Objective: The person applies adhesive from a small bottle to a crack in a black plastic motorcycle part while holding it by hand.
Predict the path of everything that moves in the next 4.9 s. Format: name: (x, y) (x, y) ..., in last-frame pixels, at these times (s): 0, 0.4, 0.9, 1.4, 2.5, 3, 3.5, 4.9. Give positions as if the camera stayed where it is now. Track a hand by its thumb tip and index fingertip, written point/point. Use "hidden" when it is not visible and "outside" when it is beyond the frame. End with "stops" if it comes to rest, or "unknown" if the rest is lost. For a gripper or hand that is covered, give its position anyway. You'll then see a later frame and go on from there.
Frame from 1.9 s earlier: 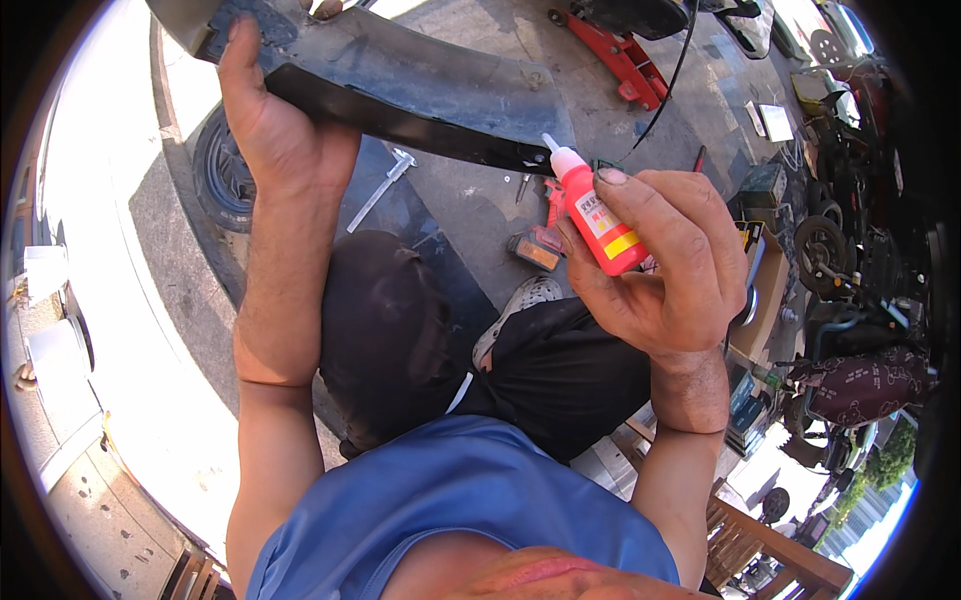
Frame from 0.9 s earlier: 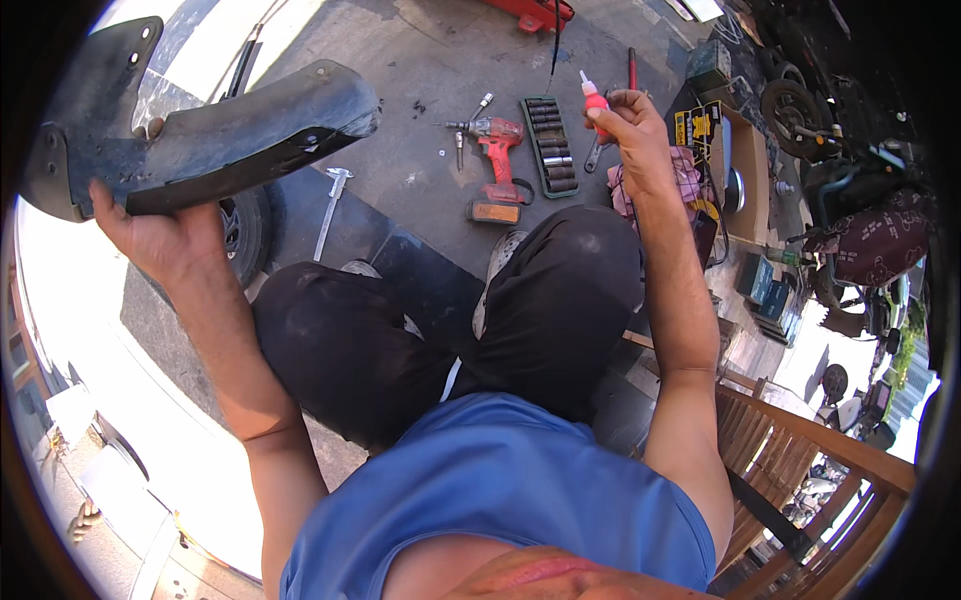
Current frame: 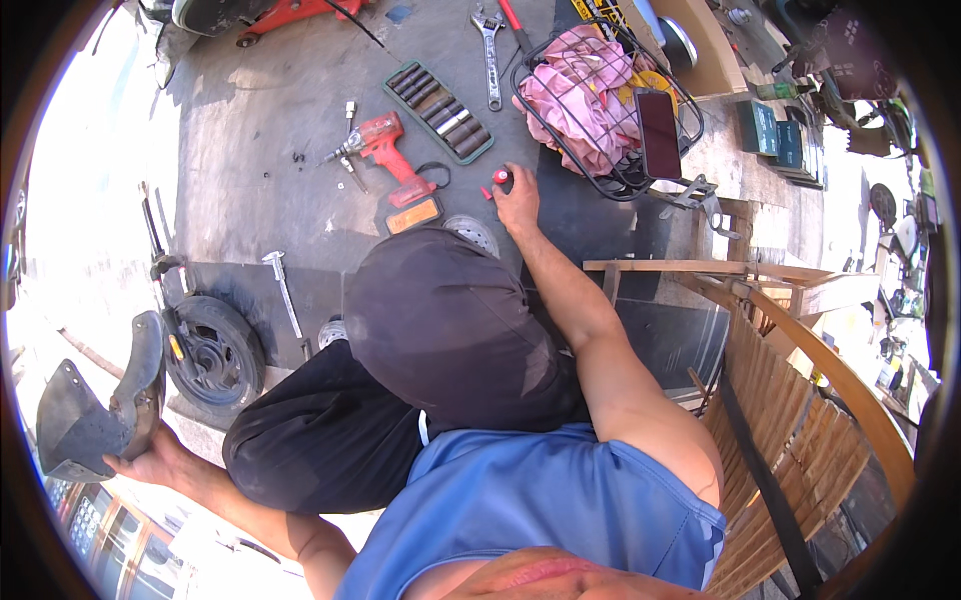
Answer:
black plastic motorcycle fender: (108, 408) (108, 412) (105, 448) (113, 437) (112, 435) (114, 438) (113, 435) (143, 485)
smartphone: (658, 135) (656, 124) (662, 113) (659, 124) (649, 160) (649, 160) (649, 160) hidden
left hand: (104, 447)/(103, 417) (104, 457)/(106, 420) (108, 503)/(99, 462) (110, 493)/(100, 450) (106, 488)/(100, 447) (107, 489)/(103, 451) (107, 490)/(102, 447) (88, 520)/(49, 433)
right hand: (498, 184)/(508, 168) (636, 143)/(689, 134) (643, 141)/(694, 124) (627, 149)/(696, 142) (667, 190)/(694, 157) (673, 190)/(705, 160) (667, 219)/(694, 192) (92, 364)/(75, 306)

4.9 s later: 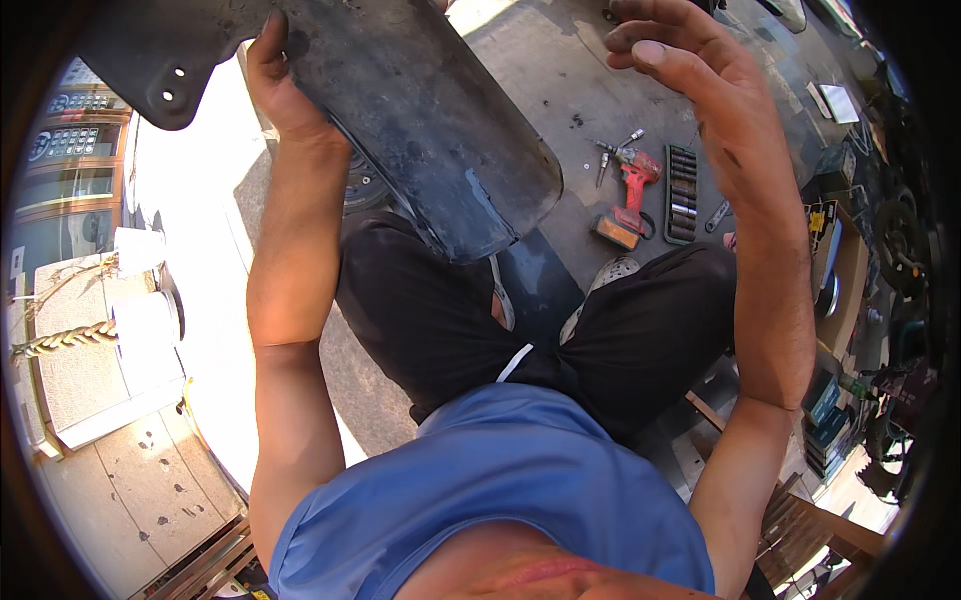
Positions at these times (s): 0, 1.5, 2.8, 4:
black plastic motorcycle fender: (368, 97) (332, 34) (404, 89) (466, 140)
left hand: (266, 12)/outside outside (385, 60)/(393, 58) (452, 146)/(456, 147)
right hand: (645, 50)/(633, 17) (743, 297)/(747, 293) (822, 286)/(836, 263) (749, 226)/(764, 191)

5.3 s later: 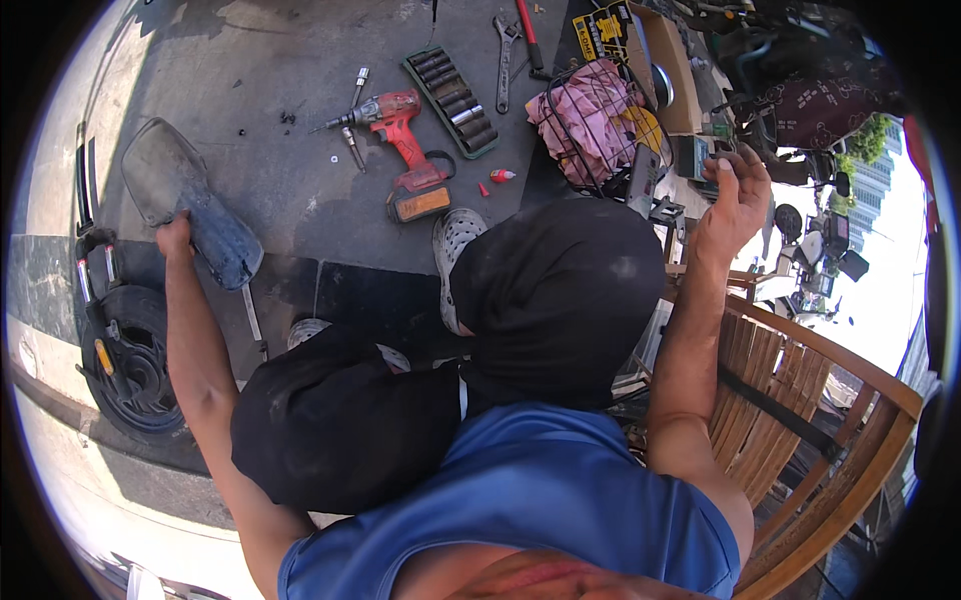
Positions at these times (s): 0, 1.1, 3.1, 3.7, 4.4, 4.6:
black plastic motorcycle fender: (191, 202) (170, 215) (171, 207) stops
smartphone: (643, 177) (643, 177) (657, 195) (641, 170) (638, 158) (642, 155)
left hand: (184, 207)/(173, 226) (173, 228)/(170, 231) (65, 237)/(65, 221) (108, 231)/(109, 225) (112, 237)/(110, 223) (103, 236)/(100, 228)
right hand: (719, 163)/(735, 147) (647, 219)/(670, 197) (675, 178)/(713, 165) (617, 180)/(671, 181) (619, 169)/(666, 162) (621, 166)/(669, 159)

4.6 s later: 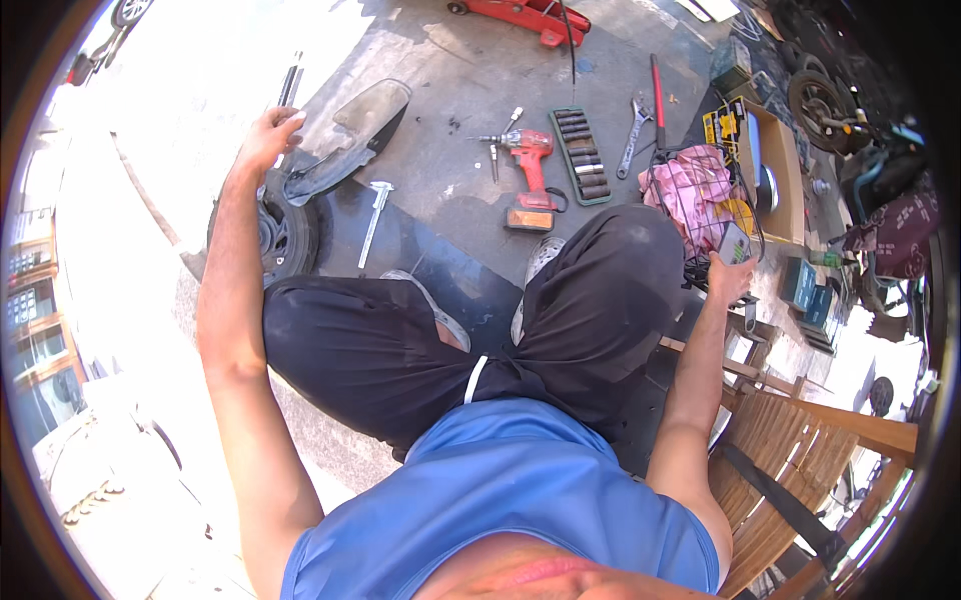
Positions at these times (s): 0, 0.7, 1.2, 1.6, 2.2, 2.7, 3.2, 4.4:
black plastic motorcycle fender: (348, 141) (348, 141) (361, 126) (370, 125) (388, 98) (381, 95) (380, 92) (393, 93)
left hand: (300, 118)/(298, 116) (326, 123)/(313, 109) (376, 159)/(369, 149) (375, 147)/(373, 150) (382, 167)/(383, 132) (385, 174)/(402, 108) (367, 131)/(366, 83) (359, 138)/(394, 94)
right hand: (712, 253)/(758, 255) (733, 222)/(780, 217) (566, 198)/(589, 113) (553, 187)/(577, 105) (501, 94)/(491, 96) (506, 91)/(494, 93) (505, 82)/(494, 84) (504, 83)/(494, 75)

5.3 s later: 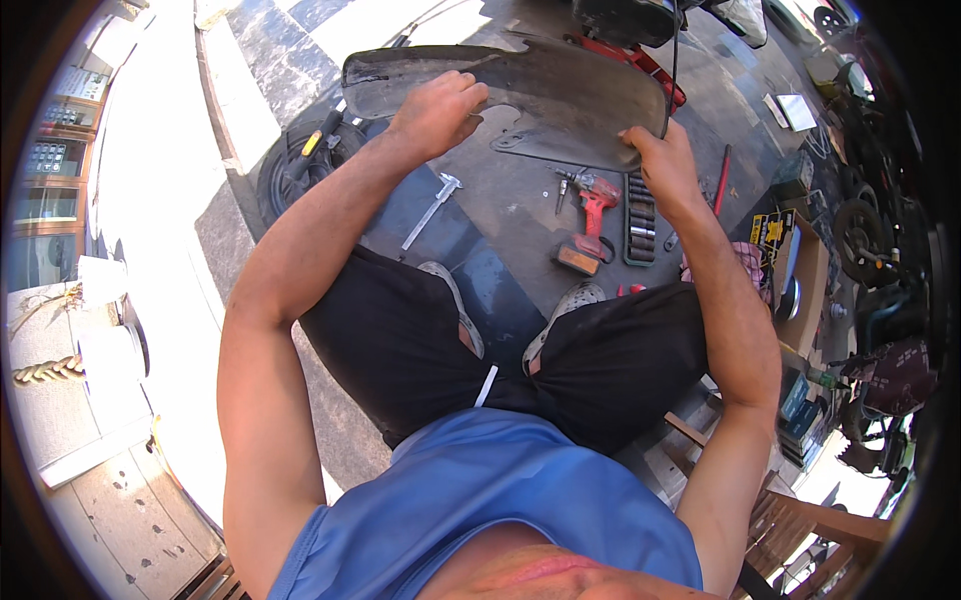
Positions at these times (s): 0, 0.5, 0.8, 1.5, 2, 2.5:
black plastic motorcycle fender: (514, 93) (506, 98) (513, 97) (523, 94) (768, 139) (724, 165)
left hand: (473, 119)/(481, 99) (478, 129)/(462, 115) (472, 148)/(471, 127) (475, 133)/(473, 121) (501, 174)/(512, 152) (482, 175)/(522, 132)
right hand: (626, 132)/(619, 124) (613, 132)/(605, 110) (610, 130)/(604, 113) (613, 132)/(606, 120) (774, 222)/(764, 210) (705, 206)/(703, 207)

